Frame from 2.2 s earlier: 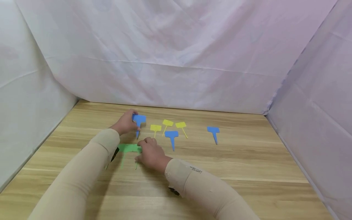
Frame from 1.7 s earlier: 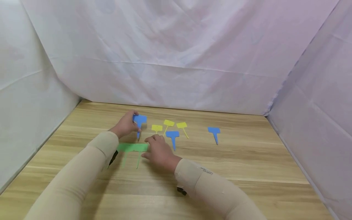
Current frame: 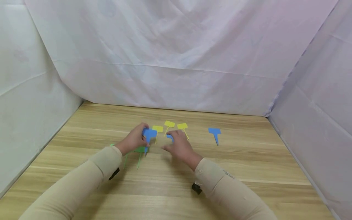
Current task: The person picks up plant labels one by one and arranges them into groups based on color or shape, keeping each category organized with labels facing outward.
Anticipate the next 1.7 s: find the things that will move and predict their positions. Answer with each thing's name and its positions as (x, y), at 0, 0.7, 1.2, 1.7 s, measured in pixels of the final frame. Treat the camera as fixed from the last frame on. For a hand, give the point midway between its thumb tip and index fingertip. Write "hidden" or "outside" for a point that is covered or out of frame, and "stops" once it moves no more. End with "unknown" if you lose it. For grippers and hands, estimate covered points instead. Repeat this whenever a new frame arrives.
blue T-shaped plant label: (150, 135) (153, 141) (154, 144) hidden
left hand: (148, 137) (151, 143) (152, 147) unknown
right hand: (163, 141) (169, 139) (176, 139) unknown

